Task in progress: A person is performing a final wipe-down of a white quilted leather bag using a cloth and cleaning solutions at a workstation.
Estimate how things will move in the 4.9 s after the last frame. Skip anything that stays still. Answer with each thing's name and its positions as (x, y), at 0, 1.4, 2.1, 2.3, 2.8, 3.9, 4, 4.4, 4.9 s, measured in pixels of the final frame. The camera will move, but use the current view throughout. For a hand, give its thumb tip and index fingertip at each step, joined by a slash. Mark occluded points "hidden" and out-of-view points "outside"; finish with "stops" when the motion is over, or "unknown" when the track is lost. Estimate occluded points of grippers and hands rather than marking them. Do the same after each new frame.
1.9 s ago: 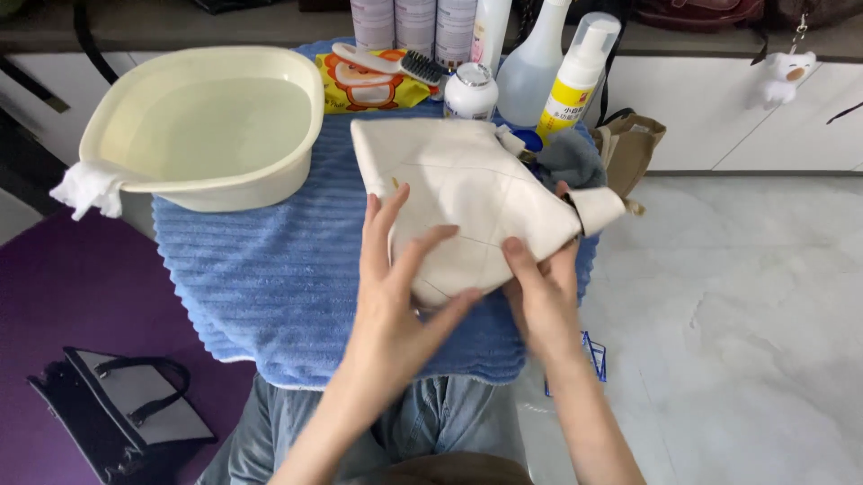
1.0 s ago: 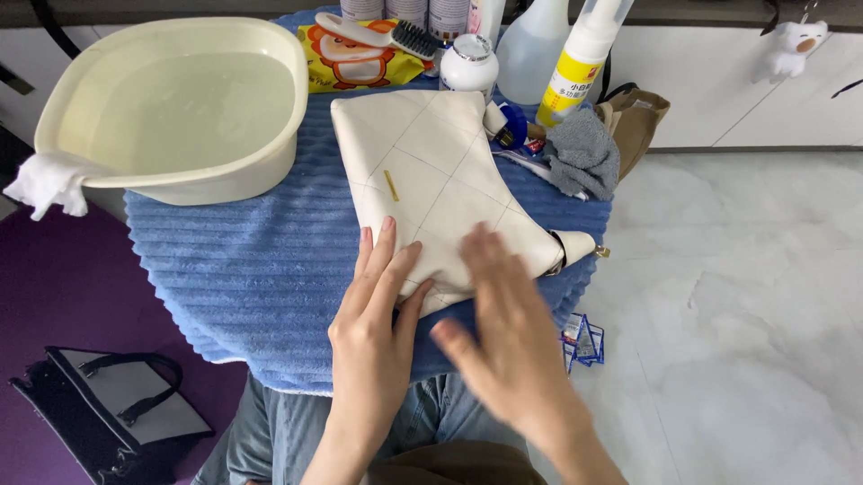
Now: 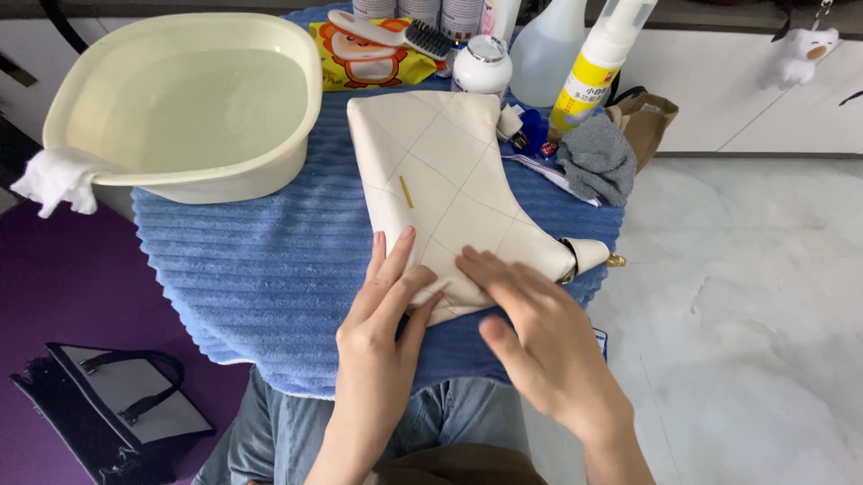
left hand: (431, 297)/(435, 283) (417, 304)/(349, 253) (426, 308)/(362, 259) (422, 313)/(363, 263) (414, 320)/(365, 277) (419, 308)/(387, 264) (415, 307)/(397, 290) (429, 304)/(400, 298) (429, 295)/(431, 262)
right hand: (479, 320)/(453, 260) (337, 414)/(390, 268) (356, 417)/(407, 277) (345, 367)/(401, 228) (332, 306)/(367, 216) (318, 277)/(356, 160) (349, 382)/(374, 234) (335, 210)/(360, 151) (445, 342)/(440, 246)

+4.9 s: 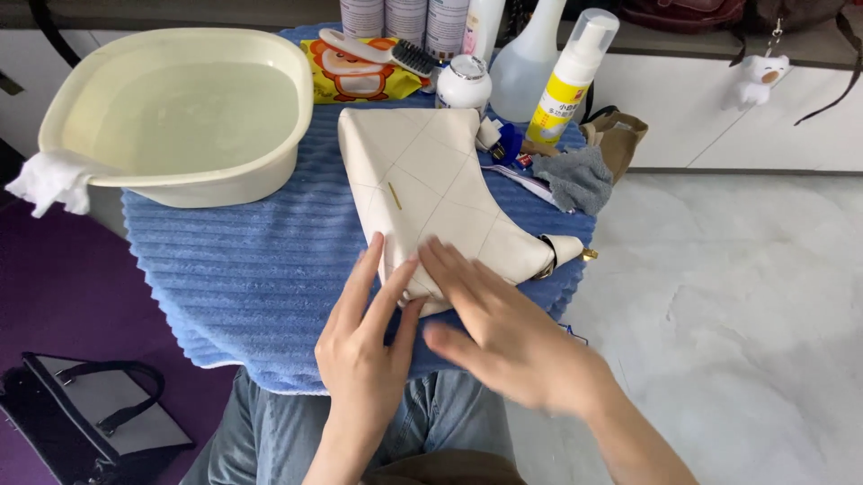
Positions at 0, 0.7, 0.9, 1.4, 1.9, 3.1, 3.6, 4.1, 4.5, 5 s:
left hand: (409, 293)/(411, 261) (416, 292)/(411, 277) (419, 291)/(412, 277) (419, 295)/(412, 279) (415, 293)/(413, 274) stops
right hand: (423, 332)/(420, 246) (510, 312)/(560, 233) (537, 277)/(566, 205) (552, 336)/(566, 249) (428, 384)/(448, 265) (463, 88)/(474, 59) (436, 44)/(460, 48) outside/(478, 49) (493, 320)/(466, 237) (484, 329)/(486, 263)

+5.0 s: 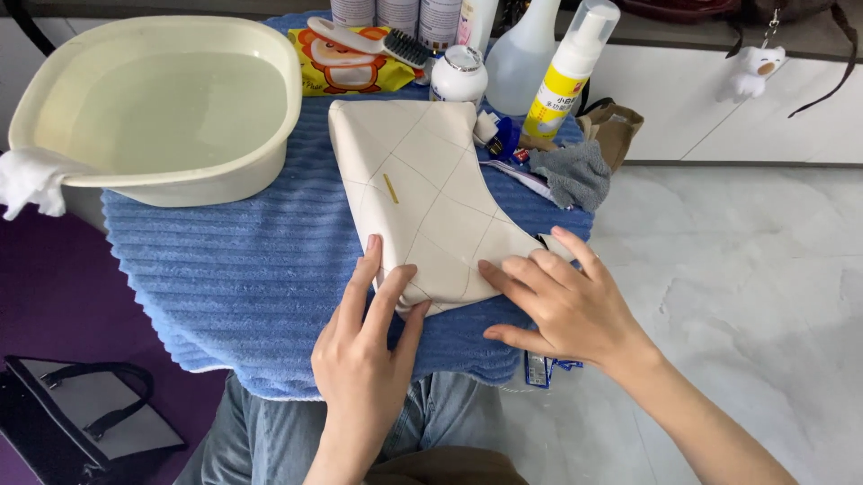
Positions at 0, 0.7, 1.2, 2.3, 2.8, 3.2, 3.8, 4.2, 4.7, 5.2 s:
left hand: (419, 296)/(411, 274) (419, 295)/(411, 273) (419, 293)/(413, 273) (415, 298)/(388, 252) (403, 298)/(380, 255) (390, 319)/(379, 272) (412, 303)/(409, 264) (413, 302)/(407, 264) (416, 302)/(417, 263) (422, 302)/(424, 266)
right hand: (482, 331)/(484, 263) (449, 348)/(460, 255) (463, 339)/(461, 265) (444, 322)/(433, 265) (428, 384)/(406, 277) (345, 271)/(357, 184) (421, 285)/(445, 224) (472, 374)/(452, 266) (423, 255)/(425, 198) (466, 316)/(489, 229)

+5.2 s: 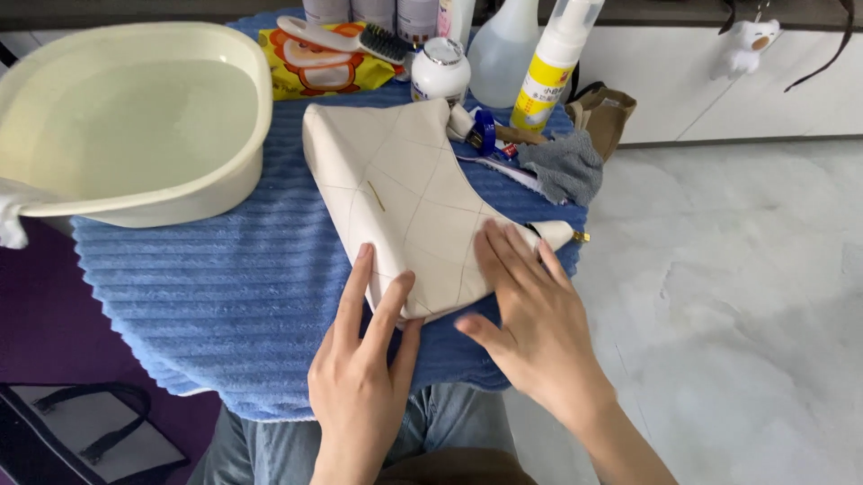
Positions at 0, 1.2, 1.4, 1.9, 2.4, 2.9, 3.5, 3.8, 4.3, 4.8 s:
white quilted leather bag: (407, 209) (402, 209) (396, 209) (401, 219) (401, 218) (399, 211) (388, 217) (403, 210) (404, 216) (389, 204)
left hand: (409, 314)/(407, 278) (400, 311)/(403, 280) (400, 313)/(402, 282) (403, 318)/(410, 290) (404, 320)/(409, 286) (401, 318)/(403, 289) (403, 322)/(393, 302) (469, 328)/(464, 286) (474, 245)/(481, 254) (428, 251)/(444, 231)
right hand: (454, 328)/(476, 232) (422, 318)/(373, 241) (392, 223)/(358, 190) (331, 128)/(341, 106) (472, 335)/(418, 278) (473, 143)/(504, 119) (481, 140)/(496, 119) (529, 294)/(521, 221) (550, 265)/(523, 221) (529, 240)/(534, 207)

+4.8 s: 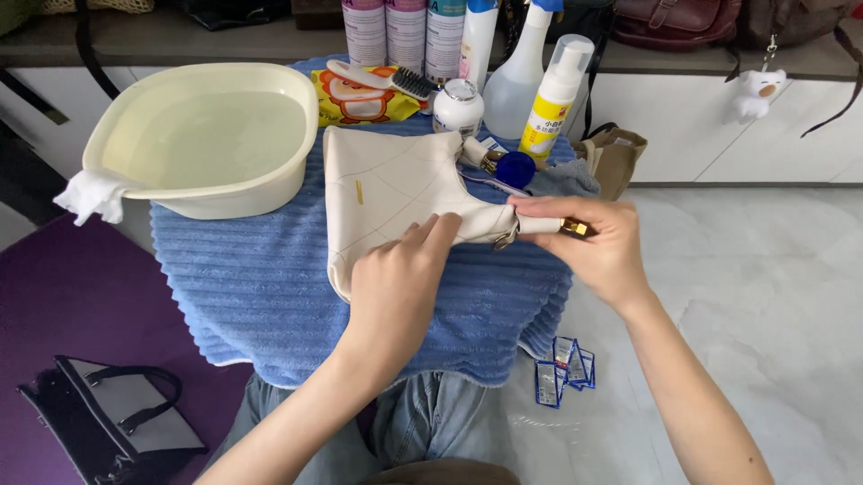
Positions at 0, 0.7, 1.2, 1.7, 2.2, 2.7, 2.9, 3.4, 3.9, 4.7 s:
white quilted leather bag: (401, 202) (391, 212) (390, 209) (393, 198) (386, 195) (445, 207) (465, 256) (430, 257) (421, 254) (421, 256)
left hand: (431, 244)/(445, 228) (368, 311)/(355, 250) (371, 298)/(344, 194) (423, 322)/(372, 213) (330, 244)/(379, 186) (341, 193)/(357, 202) (380, 226)/(389, 235) (347, 255)/(360, 242) (338, 256)/(354, 243) (361, 274)/(360, 245)
right hand: (515, 238)/(519, 209) (517, 234)/(529, 211) (512, 216)/(523, 196) (512, 196)/(527, 179) (514, 254)/(531, 186) (567, 219)/(549, 187) (584, 255)/(575, 203) (535, 189)/(515, 200) (463, 77)/(454, 82) (445, 34)/(472, 98)

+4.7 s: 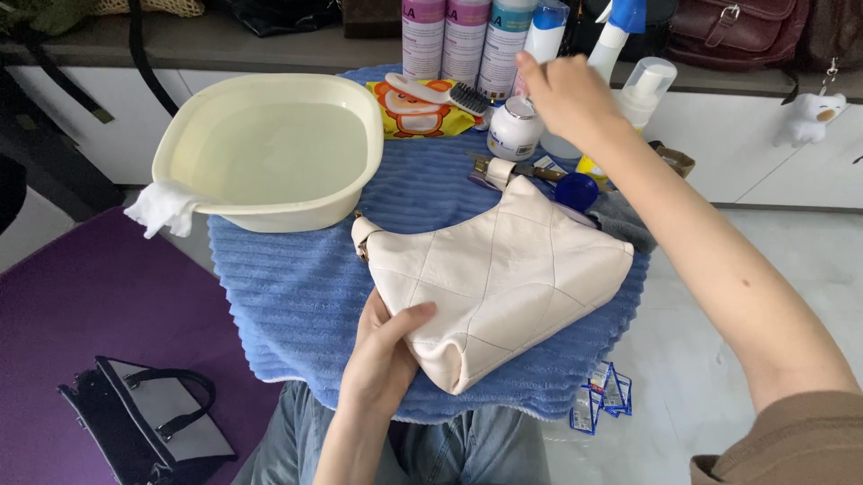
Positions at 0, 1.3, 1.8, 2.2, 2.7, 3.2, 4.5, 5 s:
white quilted leather bag: (492, 286) (487, 280) (486, 278) (485, 277) (478, 281) stops
left hand: (432, 304)/(425, 269) (391, 284)/(397, 270) (379, 284)/(393, 271) (377, 284)/(398, 278) (381, 286)/(393, 261) (372, 290)/(370, 266) (397, 283)/(386, 248) (404, 284)/(387, 243)
right hand: (520, 53)/(543, 120) (416, 346)/(442, 368) (435, 356)/(422, 363) (413, 429)/(372, 357) (569, 318)/(548, 279) (431, 445)/(410, 343) (473, 450)/(470, 343) (525, 133)/(525, 87)

